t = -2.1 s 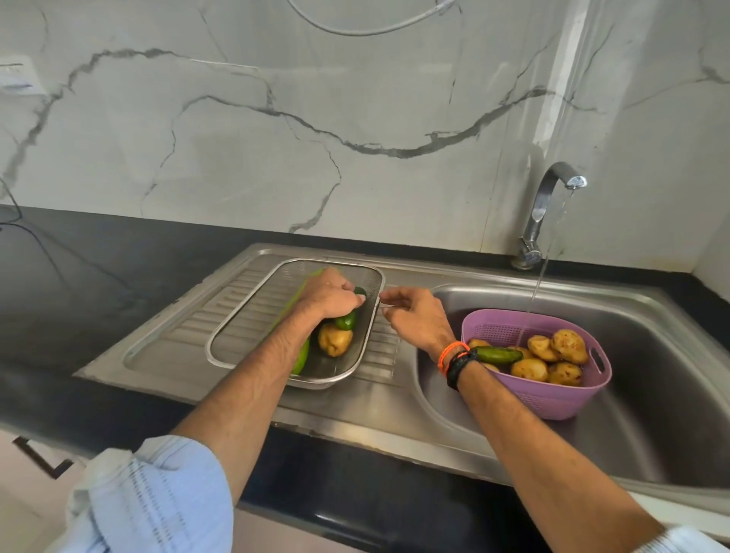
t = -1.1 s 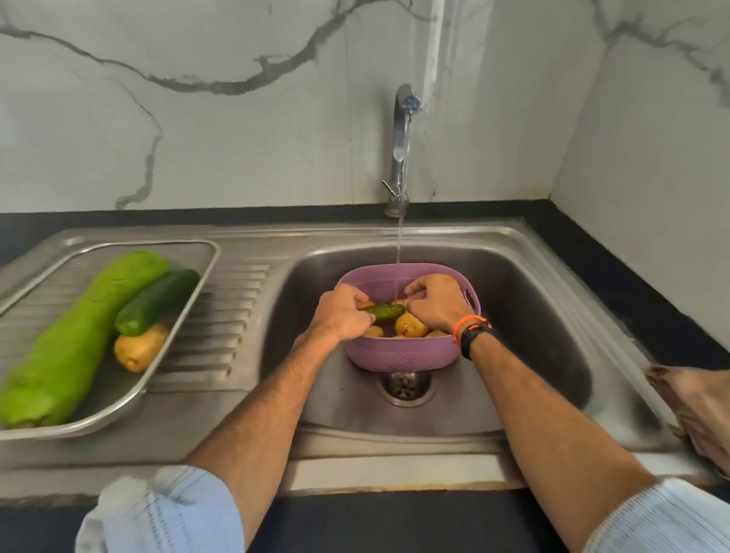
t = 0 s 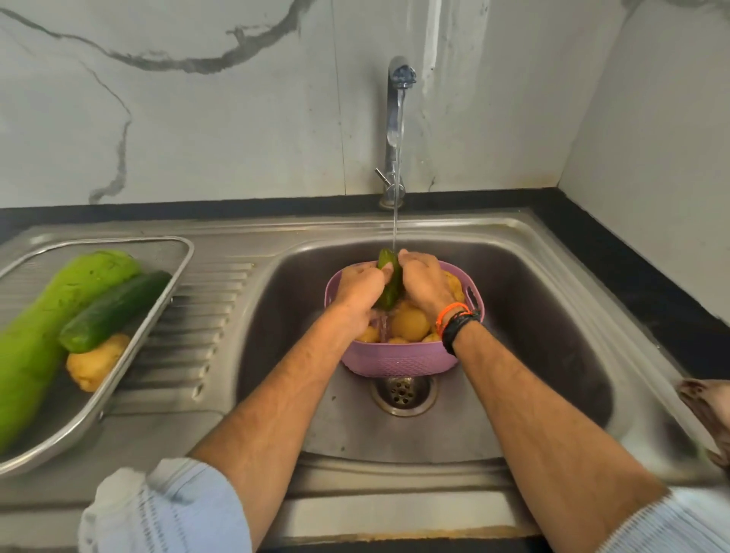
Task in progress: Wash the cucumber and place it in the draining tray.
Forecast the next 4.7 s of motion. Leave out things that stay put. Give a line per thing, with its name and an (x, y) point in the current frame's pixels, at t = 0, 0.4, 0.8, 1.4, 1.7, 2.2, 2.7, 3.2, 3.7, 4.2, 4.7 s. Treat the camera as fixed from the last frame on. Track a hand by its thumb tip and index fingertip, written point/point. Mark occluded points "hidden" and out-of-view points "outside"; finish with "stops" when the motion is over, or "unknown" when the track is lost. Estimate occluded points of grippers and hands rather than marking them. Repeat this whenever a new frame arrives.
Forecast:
small green cucumber: (389, 277) (390, 261) (389, 262) (392, 257) (392, 255) (394, 263) (397, 271) (392, 266) (394, 246) (384, 244) (400, 273)
left hand: (390, 269)/(395, 266) (393, 261)/(391, 248) (389, 261)/(390, 246) (394, 257)/(398, 241) (391, 253)/(398, 244) (383, 246)/(398, 242) (395, 260)/(395, 242) (383, 252)/(394, 241) (394, 255)/(390, 237) (386, 255)/(381, 237) (397, 260)/(400, 240)
right hand: (400, 254)/(386, 266) (392, 239)/(394, 233) (391, 241)/(392, 231) (393, 236)/(393, 225) (390, 239)/(391, 226) (385, 243)/(391, 226) (387, 240)/(382, 229) (393, 247)/(386, 243) (399, 236)/(401, 226) (386, 248)/(391, 234) (401, 237)/(404, 226)

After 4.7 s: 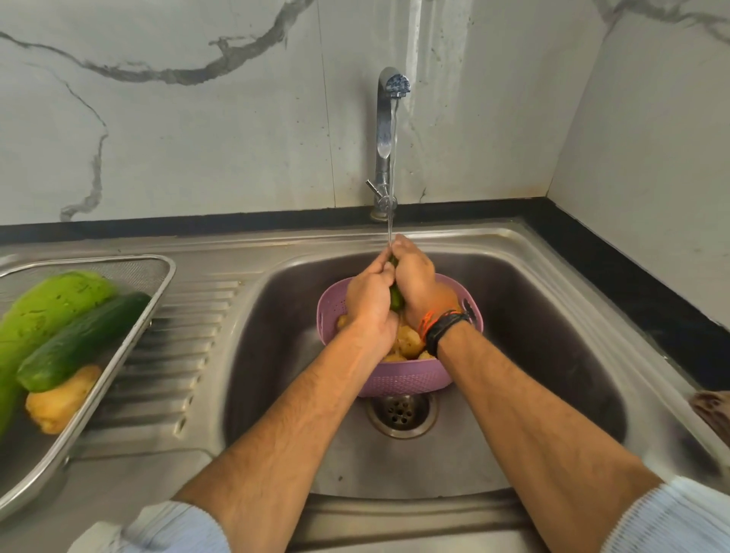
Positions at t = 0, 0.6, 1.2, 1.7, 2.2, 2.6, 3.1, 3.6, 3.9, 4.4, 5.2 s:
small green cucumber: (395, 287) (388, 290) (386, 282) (385, 270) (384, 266) (396, 291) (395, 292) (395, 294) (379, 287) (387, 268) (375, 258)
left hand: (392, 274)/(394, 253) (387, 275)/(390, 254) (377, 269)/(382, 253) (376, 269)/(377, 249) (386, 273)/(381, 249) (394, 272)/(394, 250) (374, 271)/(376, 253) (393, 277)/(396, 252) (373, 269)/(373, 253) (382, 269)/(387, 256) (382, 271)/(375, 253)
right hand: (395, 250)/(397, 239) (386, 251)/(388, 239) (386, 257)/(384, 247) (393, 259)/(386, 246) (386, 251)/(383, 236) (392, 246)/(395, 238) (372, 258)/(374, 244) (389, 248)/(382, 250) (374, 257)/(375, 247) (391, 255)/(389, 241) (374, 254)/(378, 241)

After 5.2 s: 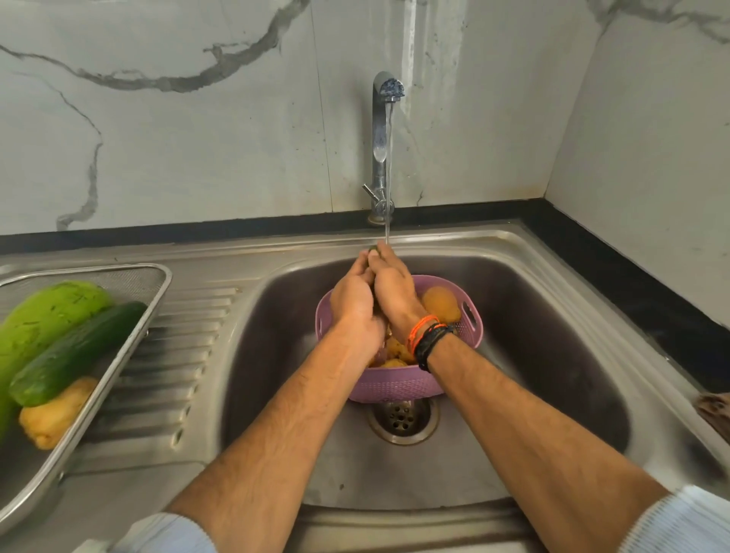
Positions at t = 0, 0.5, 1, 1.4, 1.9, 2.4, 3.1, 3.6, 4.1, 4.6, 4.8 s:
small green cucumber: (373, 262) (374, 266) (376, 270) (377, 274) (385, 274) (377, 255) (367, 263) (385, 285) (382, 278) (376, 276) (379, 259)
left hand: (379, 275)/(373, 257) (384, 276)/(384, 254) (378, 275)/(374, 257) (381, 272)/(375, 253) (372, 278)/(374, 259) (375, 268)/(372, 248) (365, 269)/(365, 255) (382, 276)/(385, 253) (365, 273)/(367, 253) (376, 270)/(370, 254) (383, 263)/(383, 249)
right hand: (371, 258)/(376, 244) (381, 253)/(388, 241) (372, 254)/(376, 243) (376, 255)/(379, 245) (389, 260)/(390, 245) (381, 254)/(386, 238) (362, 264)/(371, 249) (378, 249)/(383, 241) (367, 259)/(376, 252) (378, 259)/(378, 250) (384, 249)/(384, 242)

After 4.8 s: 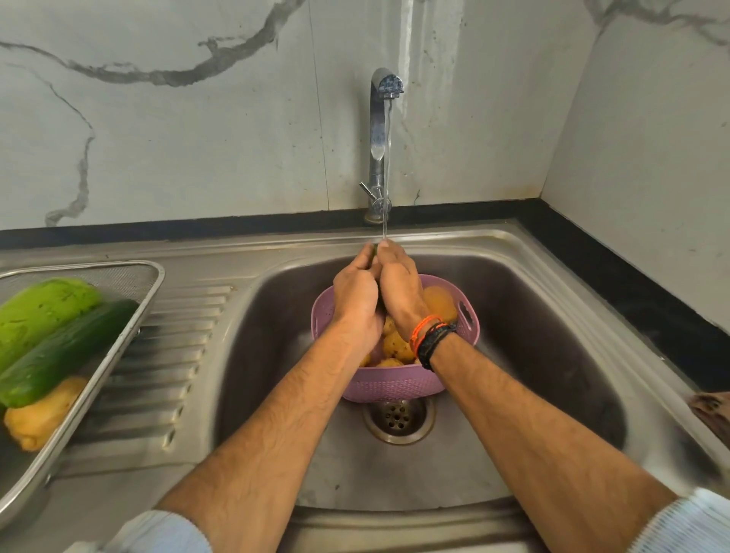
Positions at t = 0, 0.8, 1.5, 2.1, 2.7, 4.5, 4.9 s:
small green cucumber: (376, 258) hidden hidden hidden (378, 279) (368, 258) (376, 285)
left hand: (380, 262)/(380, 248) (368, 261)/(374, 251) (372, 267)/(380, 253) (377, 271)/(387, 252) (365, 269)/(367, 252) unknown
right hand: (382, 247)/(382, 241) (364, 259)/(365, 247) (366, 254)/(367, 244) (376, 257)/(378, 248) (360, 259)/(370, 253) (363, 247)/(363, 245) (372, 252)/(373, 241)

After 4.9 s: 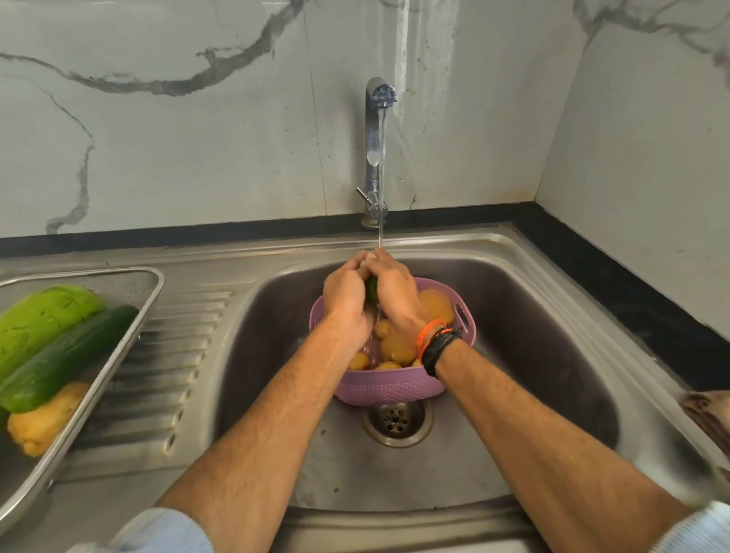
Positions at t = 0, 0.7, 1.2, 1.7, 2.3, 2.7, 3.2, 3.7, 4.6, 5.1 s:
small green cucumber: (372, 288) (366, 280) (360, 281) (391, 268) (351, 287) (288, 350) (275, 316) (214, 326) outside outside
left hand: (370, 272)/(373, 258) (367, 275)/(369, 262) (327, 280)/(338, 287) (356, 272)/(368, 273) (357, 307)/(348, 274) (294, 366)/(288, 320) (291, 334)/(273, 287) (239, 338)/(219, 289) outside (22, 402)/outside
right hand: (367, 256)/(369, 245) (372, 268)/(372, 267) (368, 273)/(368, 269) (400, 262)/(407, 263) (355, 286)/(355, 289) (320, 381)/(333, 355) (317, 385)/(328, 355) (283, 365)/(294, 334) (57, 413)/(87, 368) (117, 383)/(134, 348)

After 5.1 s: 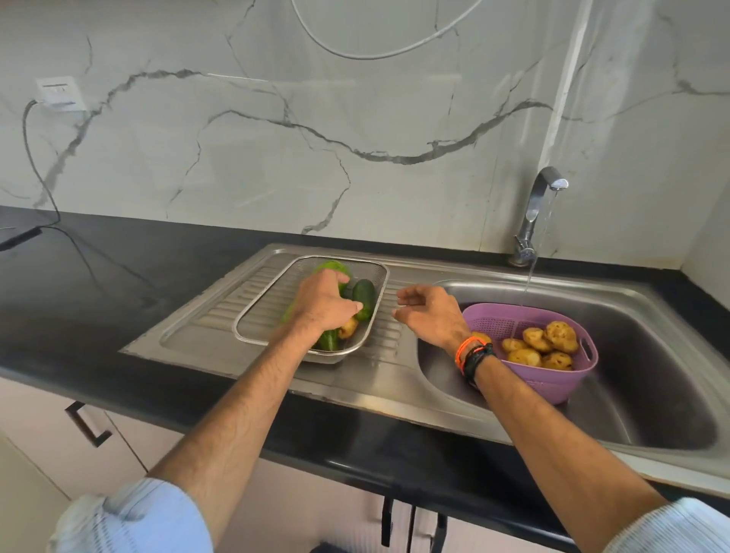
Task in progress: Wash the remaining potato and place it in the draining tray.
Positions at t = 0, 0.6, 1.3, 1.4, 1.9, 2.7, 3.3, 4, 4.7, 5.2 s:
yellow-brown potato: (561, 335) (561, 335) (555, 330) (555, 332) (530, 313) (522, 308) (523, 302) stops
left hand: (360, 306)/(345, 278) (476, 338)/(465, 320) (513, 340)/(502, 325) (514, 341)/(503, 326) (515, 323)/(507, 317) (522, 307)/(527, 305) (520, 301)/(522, 297) (523, 301)/(526, 294) stops
right hand: (393, 310)/(397, 298) (526, 344)/(529, 337) (541, 333)/(556, 322) (547, 337)/(558, 323) (526, 315)/(531, 300) (520, 322)/(523, 289) (513, 314)/(524, 283) stops

